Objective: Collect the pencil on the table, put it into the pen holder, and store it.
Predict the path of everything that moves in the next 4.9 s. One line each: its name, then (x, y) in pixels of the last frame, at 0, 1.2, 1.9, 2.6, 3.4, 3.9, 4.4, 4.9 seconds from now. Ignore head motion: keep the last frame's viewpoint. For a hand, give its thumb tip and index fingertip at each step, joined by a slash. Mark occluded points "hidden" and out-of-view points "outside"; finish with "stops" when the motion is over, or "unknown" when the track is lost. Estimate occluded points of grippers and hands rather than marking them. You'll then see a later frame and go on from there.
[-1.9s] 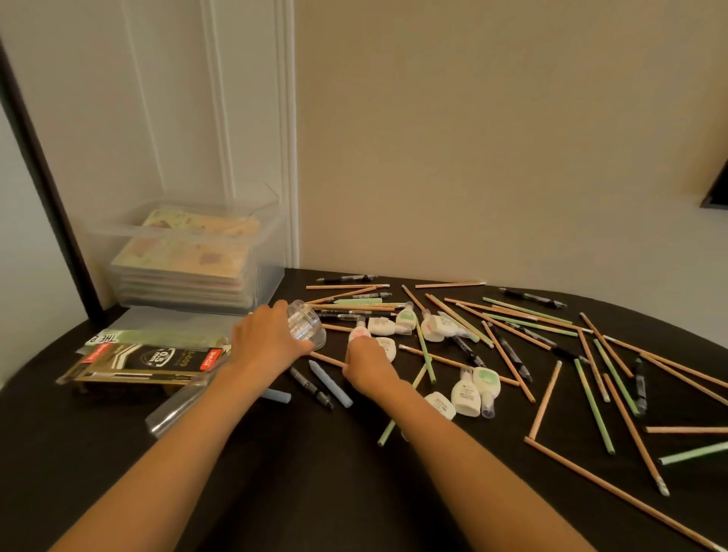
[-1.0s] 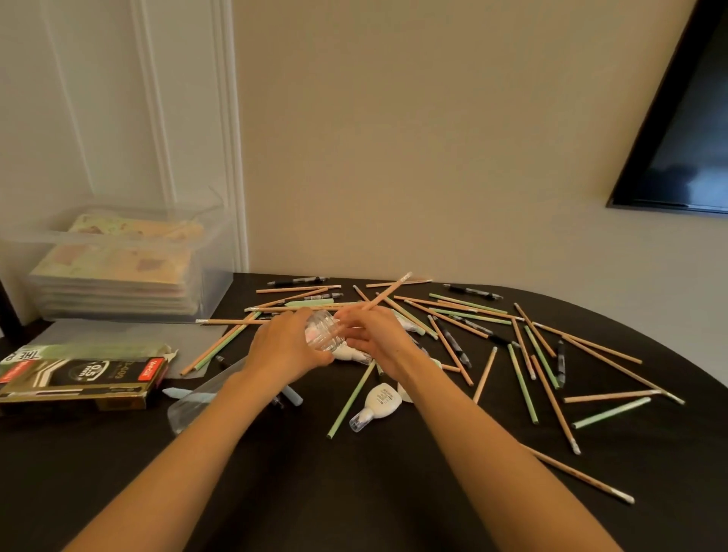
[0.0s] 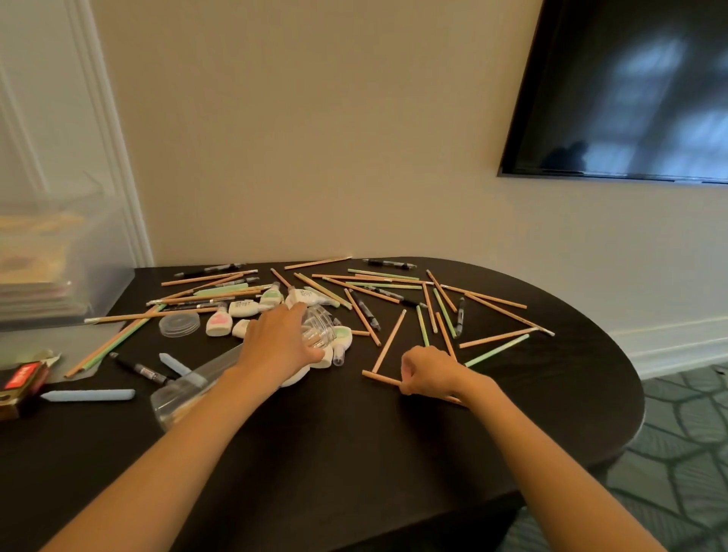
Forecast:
clear plastic pen holder: (241, 366) (214, 348) (196, 350) (168, 371) (206, 351) (216, 348) (204, 346) (208, 350)
pair of wooden pencils: (419, 388) (360, 280) (307, 303) (227, 323) hidden hidden hidden hidden
wooden pencil: (363, 318) (363, 318) (363, 318) (363, 318) (357, 309) (330, 265) hidden hidden
wooden pencil: (355, 332) (355, 332) (355, 332) (355, 332) (355, 332) (355, 332) (355, 332) (325, 329)
left hand: (327, 343)/(307, 300) (300, 321)/(274, 273) (285, 327)/(262, 277) (260, 345)/(240, 295) (286, 328)/(270, 289) (296, 324)/(276, 284) (286, 321)/(262, 277) (288, 323)/(267, 281)
right hand: (399, 384)/(401, 376) (376, 253)/(364, 264) (336, 327)/(332, 334) (282, 340)/(268, 301) (367, 333)/(378, 327) (295, 290)/(290, 289) (313, 292)/(311, 287) (351, 327)/(338, 327)

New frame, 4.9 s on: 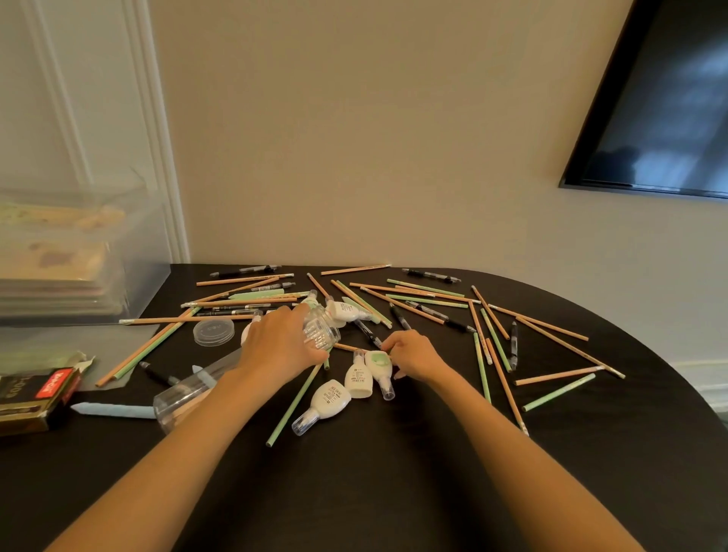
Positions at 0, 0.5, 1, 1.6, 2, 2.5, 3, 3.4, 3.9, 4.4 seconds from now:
clear plastic pen holder: (245, 370) (249, 373) (249, 377) (249, 389) (267, 389) (308, 378) (364, 354) (360, 337) (349, 338) (310, 353)
wooden pencil: (369, 353) (395, 357) (428, 364) (410, 327) (392, 343) hidden hidden hidden hidden hidden
pair of wooden pencils: (506, 386) (506, 386) (506, 386) (506, 386) (506, 386) (509, 378) (511, 373) (494, 331) (489, 292) (468, 305)
left hand: (331, 346)/(310, 296) (336, 349)/(316, 307) (338, 356)/(319, 312) (344, 369)/(325, 324) (359, 370)/(337, 318) (396, 362)/(375, 314) (443, 350)/(423, 302) (434, 332)/(416, 293) (424, 330)/(405, 288) (391, 343)/(370, 290)
right hand: (395, 351)/(380, 348) (427, 368)/(430, 352) (410, 357)/(414, 357) (366, 318)/(360, 318) (374, 312)/(367, 311) (459, 336)/(456, 342) (488, 369)/(500, 366) (483, 336)/(486, 333) (469, 304)/(468, 308) (440, 321)/(435, 325)

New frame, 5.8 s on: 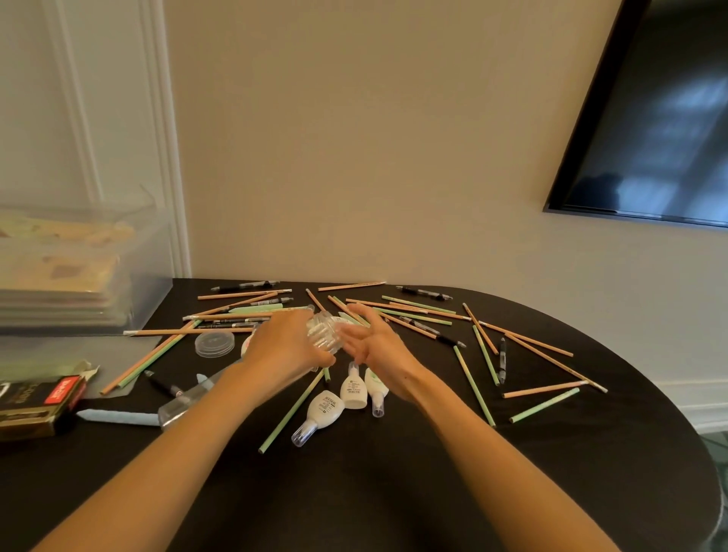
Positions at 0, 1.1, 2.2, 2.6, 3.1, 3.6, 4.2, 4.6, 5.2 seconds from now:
clear plastic pen holder: (250, 374) (280, 334) (253, 354) (254, 352) (251, 338) (251, 320) (245, 314) (239, 316) (246, 342)
wooden pencil: (408, 327) (391, 321) (369, 276) (359, 275) hidden hidden hidden hidden hidden
wooden pencil: hidden (355, 312) (355, 312) (355, 312) (355, 312) (353, 317) (323, 286) (329, 282) (373, 265)
wooden pencil: (316, 302) (316, 302) (316, 302) (316, 302) (316, 302) (316, 302) (316, 302) (325, 294) (353, 265)
left hand: (335, 357)/(315, 315) (349, 322)/(331, 282) (331, 334)/(312, 296) (331, 331)/(316, 296) (323, 313)/(304, 284) (315, 298)/(293, 277) (307, 294)/(287, 273) (302, 293)/(282, 273) (321, 322)/(304, 295)
right hand: (356, 356)/(343, 309) (407, 327)/(408, 321) (327, 301)/(322, 299) (318, 295)/(311, 297) (358, 276)/(347, 280) (363, 319)/(364, 321) (331, 292)/(329, 300) (322, 296)/(330, 299) (357, 266)/(352, 264)

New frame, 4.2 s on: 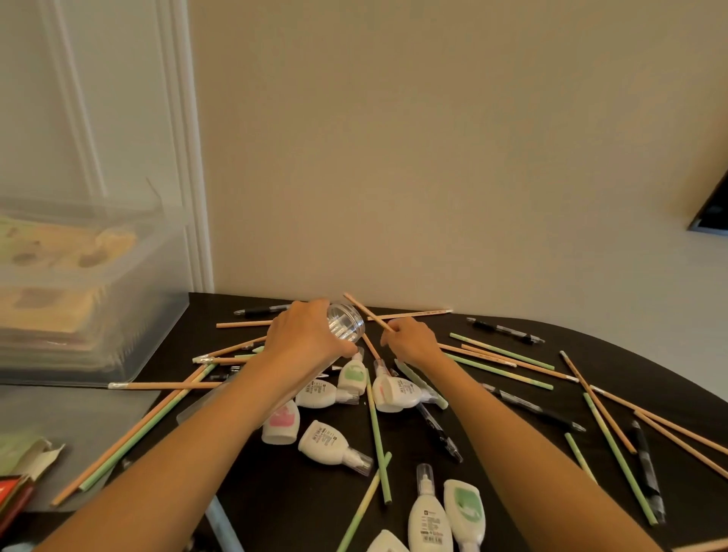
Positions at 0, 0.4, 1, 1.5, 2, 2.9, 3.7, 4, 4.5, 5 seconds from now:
clear plastic pen holder: (271, 369) (263, 372) (267, 436) (246, 503) (228, 531) (245, 544) (469, 538) (482, 527) (458, 523) (420, 535)
wooden pencil: (375, 319) (384, 314) (463, 317) (438, 411) (475, 419) hidden hidden hidden hidden hidden
wooden pencil: (371, 347) (379, 337) (438, 321) (402, 412) (398, 439) hidden hidden hidden hidden hidden
wooden pencil: (698, 546) (698, 546) (698, 546) (698, 546) (698, 546) (698, 546) (723, 539) (707, 519) (644, 446) (581, 427)
left hand: (358, 344)/(331, 308) (351, 344)/(324, 307) (383, 414)/(356, 357) (392, 463)/(351, 379) (387, 492)/(348, 393) (406, 515)/(366, 401) (624, 550)/(561, 442) (629, 538)/(568, 433) (606, 536)/(541, 437) (570, 518)/(509, 424)
right hand: (386, 330)/(382, 338) (374, 333)/(383, 337) (436, 315)/(430, 312) (417, 398)/(400, 403) (453, 425)/(434, 430) (448, 495)/(389, 448) (713, 542)/(679, 504) (690, 520)/(663, 481) (631, 485)/(610, 455) (548, 418)/(565, 386)

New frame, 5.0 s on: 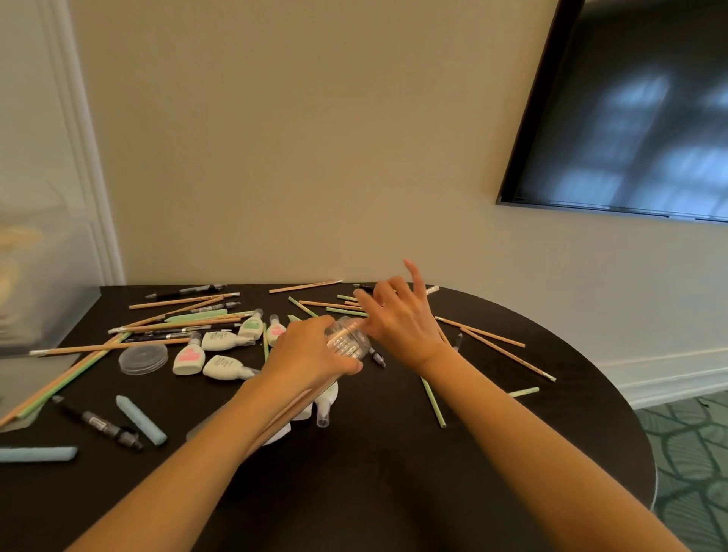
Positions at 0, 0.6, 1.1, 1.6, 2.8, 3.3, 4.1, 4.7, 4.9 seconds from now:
clear plastic pen holder: (280, 389) (247, 383) (269, 372) (328, 343) (355, 339) (347, 334) (210, 382) (223, 383) (268, 373)
wooden pencil: (381, 315) (314, 323) hidden hidden hidden hidden hidden hidden hidden
pair of wooden pencils: (480, 331) (480, 331) (480, 331) (469, 329) (483, 335) (474, 291) (316, 274) hidden hidden
left hand: (364, 358)/(339, 321) (329, 355)/(304, 318) (349, 348)/(327, 312) (398, 327)/(377, 295) (418, 330)/(399, 298) (412, 323)/(389, 290) (292, 347)/(274, 312) (305, 348)/(284, 312) (351, 347)/(329, 310)
right hand: (353, 308)/(367, 291) (328, 316)/(315, 258) (361, 324)/(355, 322) (443, 334)/(446, 335) (491, 336)/(495, 334) (463, 298)/(459, 309) (274, 289)/(274, 296) (325, 290)/(308, 296) (396, 316)/(388, 316)

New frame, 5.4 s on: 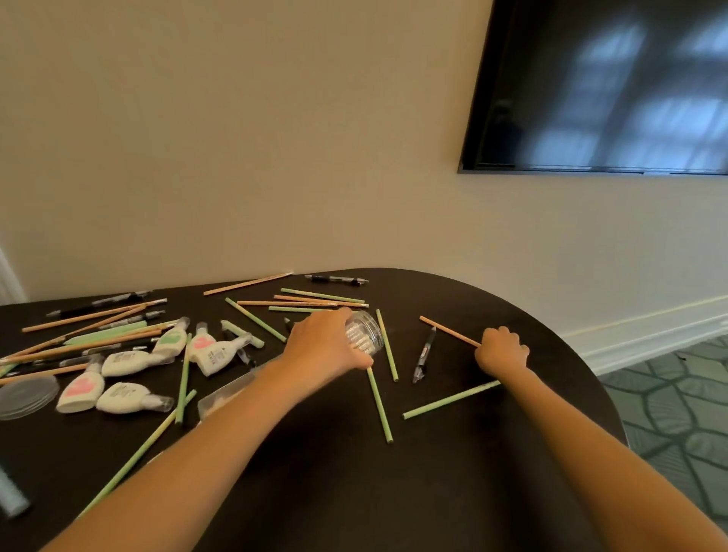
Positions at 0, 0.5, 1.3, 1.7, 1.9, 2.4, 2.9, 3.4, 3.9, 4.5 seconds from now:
clear plastic pen holder: (291, 371) (296, 378) (134, 396) (133, 370) (149, 344) (161, 327) (126, 345) (72, 395) outside outside
wooden pencil: (473, 343) (433, 316) hidden hidden hidden hidden hidden hidden hidden hidden
pair of wooden pencils: (304, 302) (304, 302) (304, 302) (304, 302) (304, 302) (267, 290) (256, 265) (208, 298) (20, 365) outside
left hand: (376, 356)/(355, 314) (380, 357)/(357, 314) (243, 365)/(228, 322) (230, 340)/(210, 302) (236, 321)/(218, 286) (238, 309)/(225, 278) (215, 319)/(200, 287) (188, 353)/(167, 308) (129, 379)/(113, 332) (106, 428)/(109, 364)
right hand: (478, 347)/(484, 341) (445, 311)/(440, 316) (240, 301)/(232, 320) (291, 308)/(290, 315) (320, 293)/(318, 296) (312, 301)/(314, 301) (302, 284)/(306, 276) (277, 303)/(274, 305) (208, 336)/(216, 343) (186, 376)/(157, 345)

